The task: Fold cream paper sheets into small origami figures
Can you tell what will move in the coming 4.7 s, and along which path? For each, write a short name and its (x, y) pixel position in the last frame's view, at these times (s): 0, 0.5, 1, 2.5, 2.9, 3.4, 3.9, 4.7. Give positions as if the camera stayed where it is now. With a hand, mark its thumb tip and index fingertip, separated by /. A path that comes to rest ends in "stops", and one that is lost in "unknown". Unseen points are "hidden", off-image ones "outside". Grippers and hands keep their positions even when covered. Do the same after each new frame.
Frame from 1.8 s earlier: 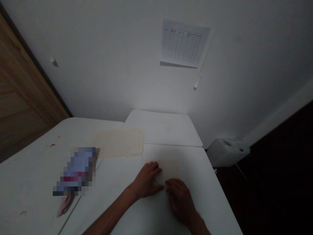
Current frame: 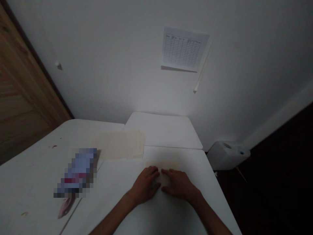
left hand: (158, 184)/(161, 175) (155, 189)/(162, 189) (154, 191)/(161, 189) (151, 200)/(162, 191) (149, 192)/(157, 185) (142, 176)/(147, 169) (152, 178)/(153, 175) (159, 188)/(158, 169)
right hand: (164, 190)/(162, 170) (164, 190)/(163, 170) (163, 190)/(162, 170) (163, 190)/(162, 170) (164, 191)/(162, 171) (164, 191)/(162, 170) (160, 187)/(159, 168) (175, 172)/(175, 161)

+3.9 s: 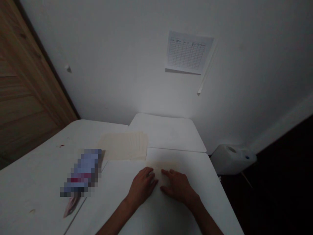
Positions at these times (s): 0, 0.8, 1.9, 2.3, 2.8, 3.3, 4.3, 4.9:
left hand: (155, 180)/(155, 177) (161, 191)/(161, 172) (162, 185)/(164, 172) (163, 187)/(164, 178) (162, 188)/(166, 183) (160, 187)/(162, 190) (158, 195)/(166, 195) (162, 187)/(164, 190)
right hand: (163, 190)/(162, 171) (178, 176)/(178, 164) (185, 188)/(178, 182) (180, 186)/(176, 184) (174, 177)/(172, 173) (168, 173)/(166, 168) (166, 172)/(163, 168) (176, 179)/(172, 167)

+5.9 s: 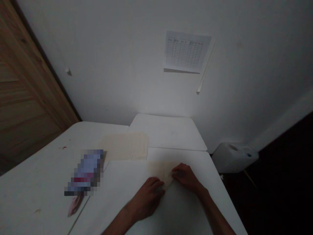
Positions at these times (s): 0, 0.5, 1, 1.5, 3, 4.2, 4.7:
left hand: (158, 199)/(166, 196) (159, 198)/(166, 195) (160, 199)/(167, 196) (164, 186)/(166, 184) (164, 187)/(167, 183) (166, 190)/(167, 182) (162, 192)/(167, 182)
right hand: (173, 175)/(172, 173) (172, 173)/(170, 167) (171, 173)/(169, 166) (171, 173)/(169, 165) (174, 174)/(171, 172) (172, 194)/(164, 188) (177, 188)/(171, 180)

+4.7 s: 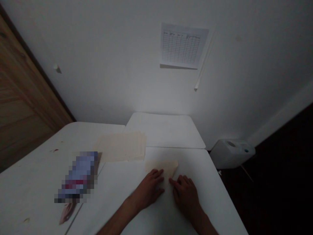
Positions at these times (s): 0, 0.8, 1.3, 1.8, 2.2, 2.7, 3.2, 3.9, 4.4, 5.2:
left hand: (161, 192)/(165, 182) (161, 190)/(167, 180) (161, 190)/(166, 183) (162, 189)/(167, 184) (160, 189)/(168, 180) (160, 186)/(165, 182) (153, 183)/(157, 175) (157, 179)/(162, 173) (159, 179)/(164, 171) (163, 185)/(164, 171)
right hand: (176, 188)/(169, 180) (172, 184)/(166, 174) (179, 178)/(175, 170) (175, 178)/(170, 171) (170, 184)/(165, 174) (176, 181)/(174, 171) (174, 174)/(173, 173) (166, 176)/(162, 172) (168, 175)/(164, 171) (169, 178)/(163, 171)

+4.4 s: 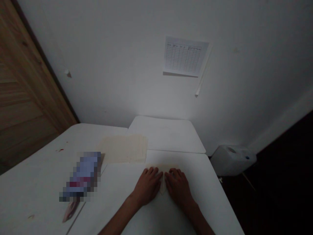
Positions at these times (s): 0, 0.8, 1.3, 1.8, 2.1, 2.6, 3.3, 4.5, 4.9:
left hand: (159, 182)/(164, 175) (163, 189)/(164, 174) (164, 192)/(164, 174) (163, 193)/(164, 174) (165, 191)/(164, 174) (163, 194)/(164, 174) (163, 192)/(164, 174) (157, 176)/(160, 162) (158, 176)/(157, 171)
right hand: (168, 179)/(165, 175) (169, 182)/(163, 175) (172, 184)/(167, 175) (180, 181)/(176, 173) (173, 192)/(164, 182) (182, 183)/(176, 173) (180, 180)/(176, 172) (167, 177)/(165, 161) (167, 176)/(165, 170)

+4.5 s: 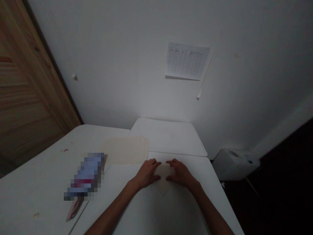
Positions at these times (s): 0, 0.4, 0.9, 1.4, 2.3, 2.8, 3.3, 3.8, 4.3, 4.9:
left hand: (159, 178)/(162, 164) (159, 178)/(159, 173) (158, 177)/(159, 178) (155, 182)/(163, 180) (153, 184)/(164, 180) (155, 183)/(165, 180) (150, 185)/(159, 180) (144, 185)/(153, 180) (143, 187)/(150, 179) (159, 191)/(162, 176)
right hand: (168, 180)/(166, 163) (168, 178)/(167, 173) (171, 176)/(167, 177) (173, 179)/(166, 176) (186, 181)/(180, 174) (168, 177)/(165, 176) (169, 180)/(161, 175) stops

